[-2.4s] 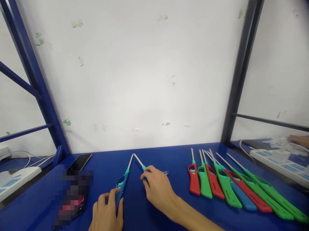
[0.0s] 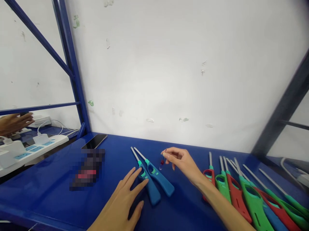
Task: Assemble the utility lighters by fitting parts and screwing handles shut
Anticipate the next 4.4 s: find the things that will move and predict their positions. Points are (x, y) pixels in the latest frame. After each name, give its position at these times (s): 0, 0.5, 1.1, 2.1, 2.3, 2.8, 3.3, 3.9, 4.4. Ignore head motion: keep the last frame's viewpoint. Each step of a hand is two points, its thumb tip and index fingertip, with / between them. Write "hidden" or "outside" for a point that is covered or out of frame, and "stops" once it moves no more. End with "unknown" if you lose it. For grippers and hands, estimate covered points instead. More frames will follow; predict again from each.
blue utility lighter: (145, 176) (150, 187) (136, 204) (126, 199) stops
small purple-handled screwdriver: (163, 160) (164, 175) (162, 165) (167, 159) (168, 165) (165, 162) (159, 167) stops
left hand: (137, 200)/(148, 180) (141, 208)/(156, 190) (147, 209)/(154, 195) (144, 196)/(142, 186) (143, 196)/(141, 184) (144, 197)/(143, 185) stops
right hand: (162, 154)/(161, 154) (157, 161)/(158, 162) (160, 157)/(160, 157) (162, 153)/(164, 158) (159, 159)/(164, 166) (155, 164)/(157, 156) (156, 160)/(154, 156) (155, 164)/(153, 159) (157, 160)/(154, 155)

